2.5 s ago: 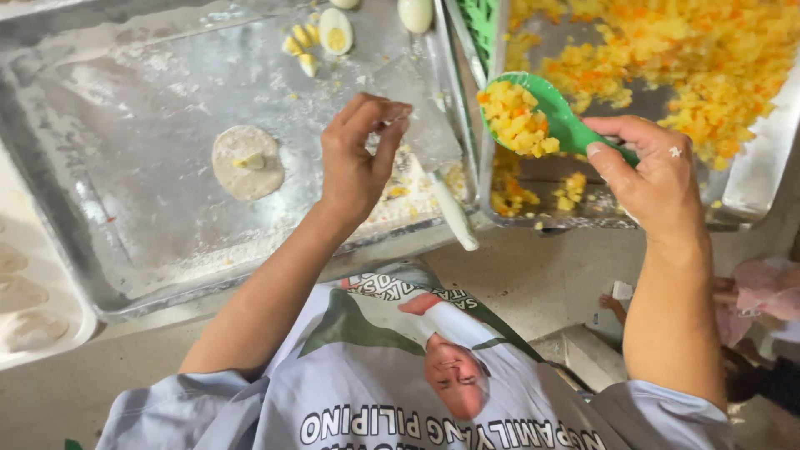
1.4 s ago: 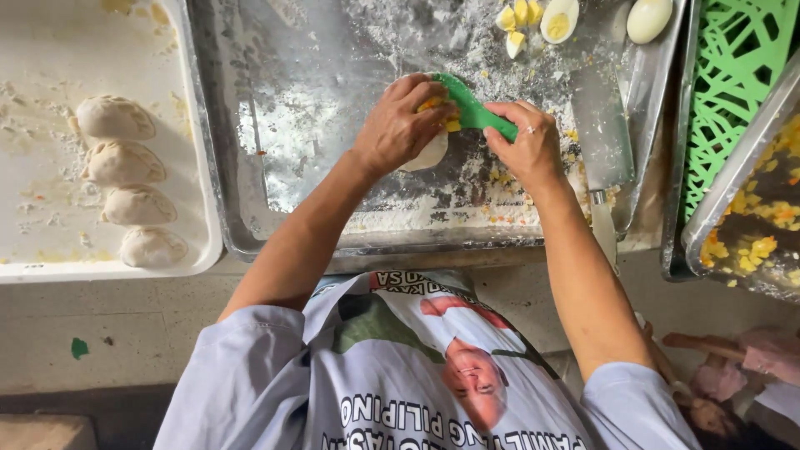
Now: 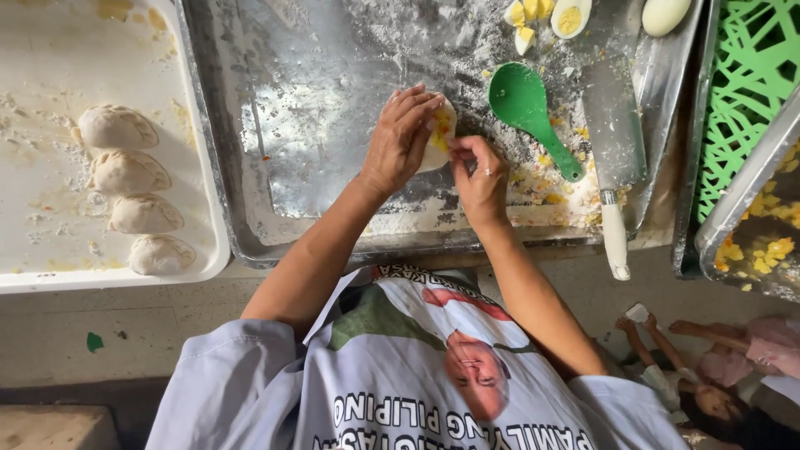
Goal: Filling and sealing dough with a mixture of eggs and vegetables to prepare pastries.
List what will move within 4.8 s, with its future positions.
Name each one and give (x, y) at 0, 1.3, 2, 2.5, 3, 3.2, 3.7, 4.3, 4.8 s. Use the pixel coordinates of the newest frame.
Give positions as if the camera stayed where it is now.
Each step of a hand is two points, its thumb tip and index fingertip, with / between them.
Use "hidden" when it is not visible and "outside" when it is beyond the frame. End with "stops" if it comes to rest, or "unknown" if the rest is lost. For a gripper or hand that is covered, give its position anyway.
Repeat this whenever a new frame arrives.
left hand: (433, 122)/(443, 100) (402, 129)/(417, 114) (380, 137)/(380, 121) (401, 152)/(393, 145) (399, 150)/(393, 147) (399, 153)/(393, 147) (406, 156)/(397, 143) (403, 158)/(396, 153) (403, 162)/(396, 161)
right hand: (451, 152)/(449, 145) (505, 142)/(494, 140) (601, 294)/(599, 285) (626, 210)/(554, 174) (573, 204)/(561, 177) (562, 267)/(583, 236) (574, 282)/(562, 249) (529, 217)/(530, 204) (454, 146)/(457, 143)

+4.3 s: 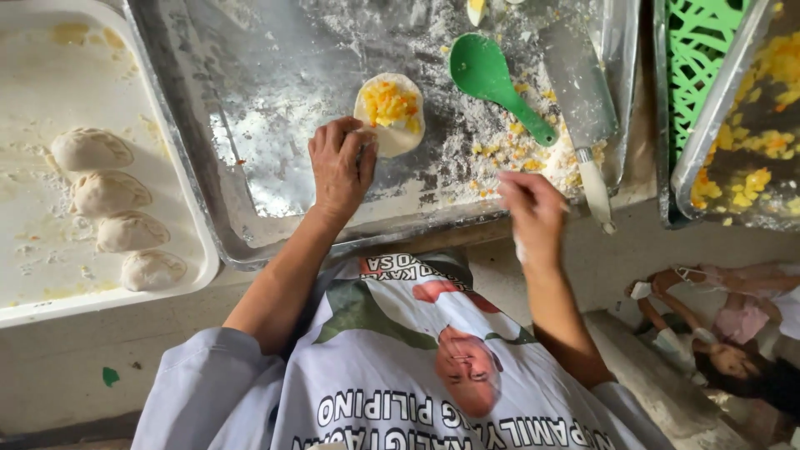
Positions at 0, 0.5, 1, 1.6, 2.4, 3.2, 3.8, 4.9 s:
left hand: (374, 143)/(368, 139) (376, 147)/(369, 148) (374, 147)/(368, 148) (374, 147)/(367, 147) (374, 147)/(368, 148) (378, 148)/(369, 150) (376, 151)/(369, 146) (388, 121)/(395, 115)
right hand: (507, 185)/(507, 172) (426, 127)/(427, 123) (411, 120)/(414, 115) (405, 121)/(412, 112) (446, 99)/(437, 98) (533, 238)/(520, 220) (521, 216)/(512, 194) (431, 125)/(425, 118)

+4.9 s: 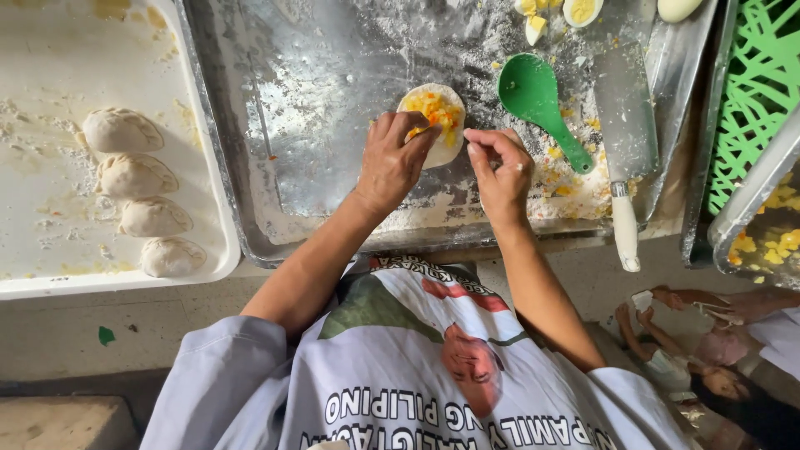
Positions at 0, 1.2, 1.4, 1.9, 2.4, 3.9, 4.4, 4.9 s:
filled dough wrapper (pastry): (434, 124) (443, 122) (459, 115) (454, 107) (452, 106) (442, 107) (448, 109) (442, 111)
left hand: (431, 137)/(439, 130) (448, 154)/(441, 146) (465, 128)/(457, 118) (456, 94)/(457, 64) (444, 90)/(448, 65) (433, 87)/(431, 77) (431, 86)/(430, 83) (358, 93)/(366, 74)
right hand: (474, 144)/(469, 137) (448, 160)/(463, 148) (469, 136)/(476, 129) (470, 102)/(472, 99) (442, 124)/(464, 89) (434, 111)/(443, 85) (445, 111)/(458, 74) (500, 129)/(491, 107)

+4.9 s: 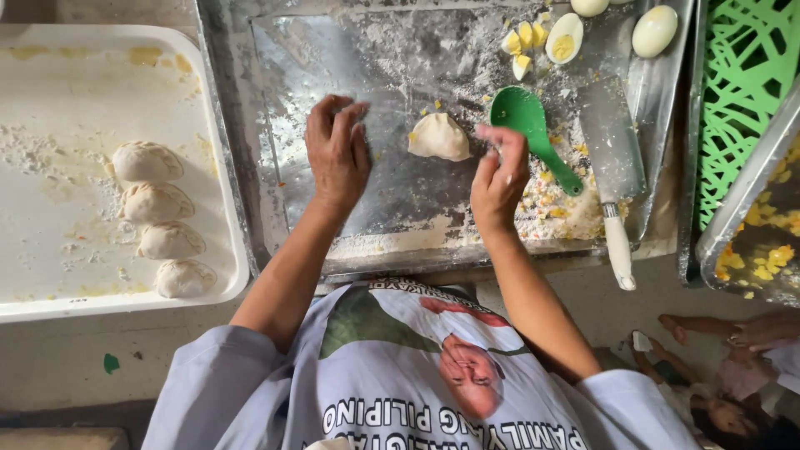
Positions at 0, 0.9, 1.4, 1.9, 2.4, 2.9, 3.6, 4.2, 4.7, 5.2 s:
filled dough wrapper (pastry): (439, 138) (465, 159) (459, 155) (449, 154) (444, 155) (440, 157) (438, 163) stops
left hand: (362, 123)/(370, 106) (475, 170)/(471, 153) (466, 176)/(473, 143) (465, 181)/(452, 139) (459, 182)/(441, 140) (452, 180)/(441, 140) (440, 182)/(441, 140) (443, 183)/(430, 146) (437, 181)/(422, 147) (426, 179)/(414, 155)
right hand: (493, 153)/(484, 134) (490, 180)/(477, 161) (489, 175)/(473, 163) (487, 170)/(469, 154) (487, 157)/(477, 139) (485, 150)/(470, 134) (475, 154)/(451, 144) (469, 161)/(443, 155) (465, 154)/(439, 149) (462, 145)/(437, 148)

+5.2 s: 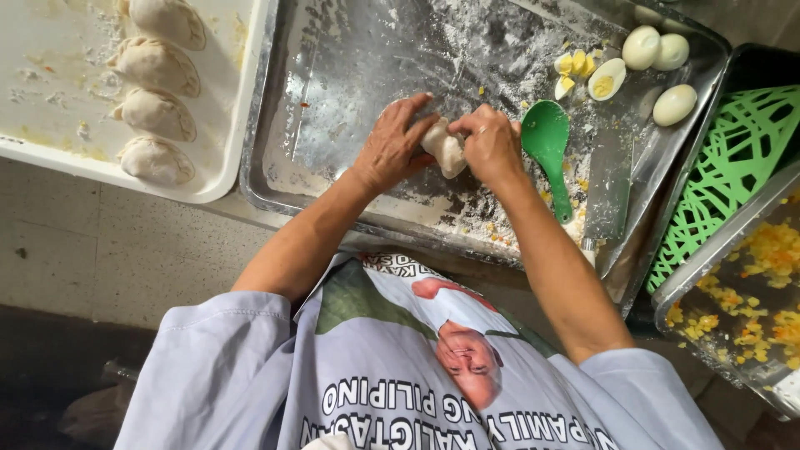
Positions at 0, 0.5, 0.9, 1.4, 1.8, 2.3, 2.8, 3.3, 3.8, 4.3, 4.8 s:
green plastic spoon: (548, 148) (548, 148) (548, 148) (548, 148) (548, 148) (548, 148) (548, 148) (548, 148) (551, 144) (580, 167) (572, 187)
filled dough wrapper (pastry): (444, 146) (443, 153) (439, 154) (438, 145) (472, 134) (377, 76) outside outside stops
left hand: (437, 157)/(436, 130) (428, 150)/(422, 141) (424, 143)/(424, 132) (439, 130)/(430, 133) (403, 99)/(405, 85) (363, 161)/(371, 132) (332, 169)/(337, 143) (401, 146)/(384, 76) (525, 186)/(541, 178) (539, 202)/(561, 173) (546, 181)/(568, 153)
right hand: (479, 139)/(455, 133) (472, 130)/(448, 132) (464, 138)/(444, 134) (426, 148)/(447, 118) (470, 135)/(473, 115) (377, 62)/(368, 37) outside (515, 73)/(514, 58) (565, 199)/(582, 182) (572, 222)/(586, 210) (554, 239)/(582, 223)

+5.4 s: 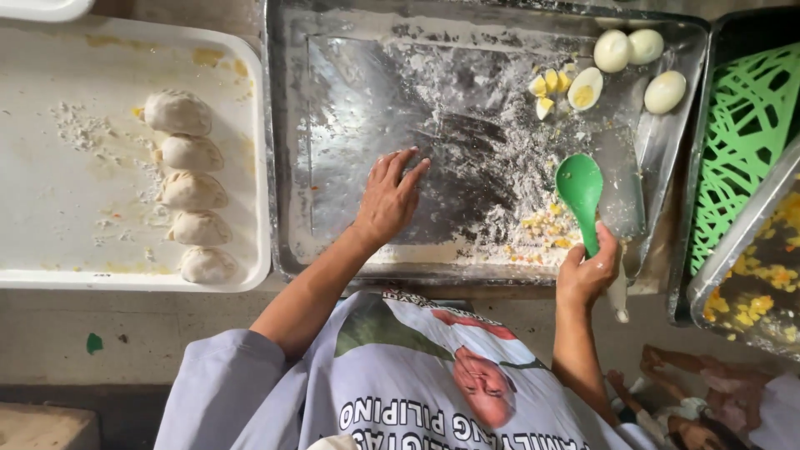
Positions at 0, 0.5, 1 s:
green plastic spoon: (581, 196) (602, 202) (581, 193)
left hand: (415, 187)/(428, 162) (519, 248)/(540, 211) (406, 177)/(403, 145)
right hand: (583, 246)/(602, 223) (597, 257)/(619, 235) (583, 249)/(598, 226)

